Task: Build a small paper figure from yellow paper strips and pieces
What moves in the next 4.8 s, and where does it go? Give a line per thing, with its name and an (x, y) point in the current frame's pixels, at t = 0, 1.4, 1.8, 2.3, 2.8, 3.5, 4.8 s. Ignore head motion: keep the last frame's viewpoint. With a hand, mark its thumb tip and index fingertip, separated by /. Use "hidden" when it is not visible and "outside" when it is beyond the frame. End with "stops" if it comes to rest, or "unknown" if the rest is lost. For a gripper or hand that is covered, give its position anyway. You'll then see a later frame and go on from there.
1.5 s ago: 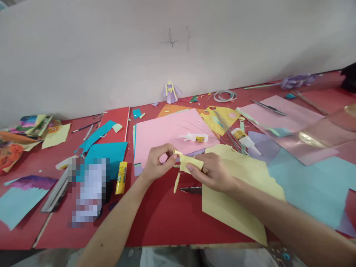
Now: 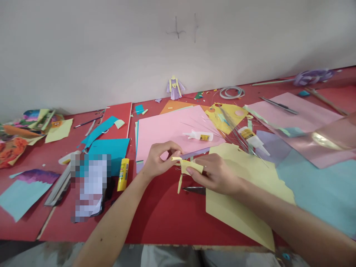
narrow yellow paper strip: (181, 174) (180, 175) (180, 176) (176, 176) (173, 175) stops
right hand: (189, 168)/(203, 178) (186, 169)/(199, 176) (186, 170)/(199, 177) (184, 172)/(195, 176) (184, 173)/(192, 176) stops

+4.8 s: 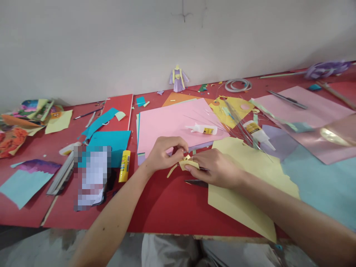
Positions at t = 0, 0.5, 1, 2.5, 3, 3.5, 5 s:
narrow yellow paper strip: (175, 167) (175, 167) (173, 169) (174, 171) (174, 170) (175, 173) (175, 174)

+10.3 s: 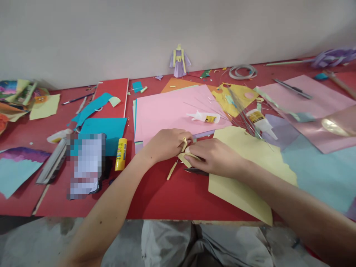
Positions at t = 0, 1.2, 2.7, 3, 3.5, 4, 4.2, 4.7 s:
small yellow paper piece: (186, 158) (189, 155) (218, 120) (206, 128) (203, 132) (202, 132) (203, 132) (204, 134)
narrow yellow paper strip: (175, 165) (174, 162) (175, 144) (173, 143) (172, 143) (170, 147) (171, 148) (171, 145)
left hand: (186, 140)/(189, 144) (181, 144)/(195, 143) (193, 134)/(198, 120) (191, 133)/(196, 119) (191, 133)/(196, 124) (191, 137)/(197, 126) (193, 139)/(199, 127) (192, 137)/(197, 120)
right hand: (188, 157)/(199, 161) (187, 155)/(194, 156) (222, 110)/(220, 118) (208, 119)/(207, 128) (211, 117)/(196, 127) (199, 132)/(196, 128) (202, 133)/(199, 128) (201, 128)/(203, 124)

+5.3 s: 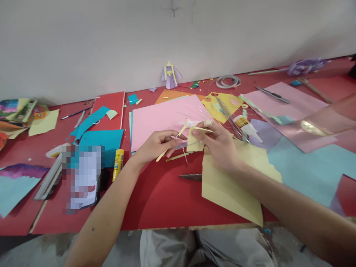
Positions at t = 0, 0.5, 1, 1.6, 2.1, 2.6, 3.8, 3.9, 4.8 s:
small yellow paper piece: (195, 139) (196, 138) (198, 141) (194, 140) (194, 139) (192, 142) (191, 144) stops
narrow yellow paper strip: (166, 150) (168, 153) (166, 150) (167, 152) (167, 154) (167, 156) (168, 158) (168, 158) (173, 162)
thin wire figure frame: (184, 152) (184, 152) (183, 151) (184, 154) (184, 154) (185, 158) (184, 160) (184, 160) (188, 162)
left hand: (184, 141)/(186, 142) (187, 144)/(184, 150) (183, 140)/(180, 147) (184, 144)/(180, 152) (185, 147)/(183, 152) (186, 151)/(184, 155) (187, 154)/(184, 160) (187, 154)/(182, 160) (188, 157)/(189, 159)
right hand: (193, 131)/(196, 132) (191, 135)/(192, 134) (187, 141)/(188, 140) (190, 145)/(186, 138) (185, 145)/(182, 136) (187, 145)/(187, 142) (190, 149)/(182, 143) (190, 149)/(182, 145) (189, 151)/(184, 148)

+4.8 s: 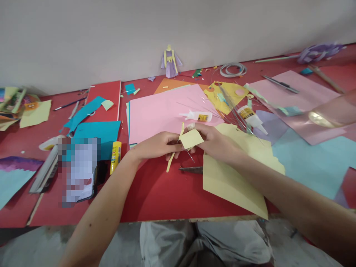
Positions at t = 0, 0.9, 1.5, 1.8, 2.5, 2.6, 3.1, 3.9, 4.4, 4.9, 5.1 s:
small yellow paper piece: (191, 139) (191, 139) (191, 139) (192, 139) (193, 134) (192, 133) (193, 134) (193, 138) (205, 124) (207, 125) (202, 125)
narrow yellow paper strip: (173, 155) (173, 155) (173, 156) (173, 154) (169, 143) (169, 141) (166, 140) (164, 139) (169, 118) (168, 125) (166, 131)
thin wire figure frame: (189, 154) (190, 154) (190, 155) (191, 155) (188, 148) (187, 148) (185, 149) (182, 148) (190, 137) hidden hidden
left hand: (189, 149)/(190, 152) (189, 150)/(190, 152) (190, 150)/(192, 151) (190, 148)/(193, 150) (184, 132)/(179, 139) (183, 128)/(177, 140) (181, 129)/(182, 134) (178, 130)/(184, 128) (180, 127)/(189, 118) (193, 139)/(191, 126) (196, 140)/(193, 127)
right hand: (190, 143)/(185, 140) (191, 144)/(185, 140) (193, 144)/(185, 141) (191, 143)/(186, 138) (191, 135)/(189, 133) (190, 135)/(187, 133) (192, 138)/(183, 134) (190, 143)/(183, 140) (195, 127)/(194, 125) (197, 127)/(198, 127) (195, 128)/(197, 128)

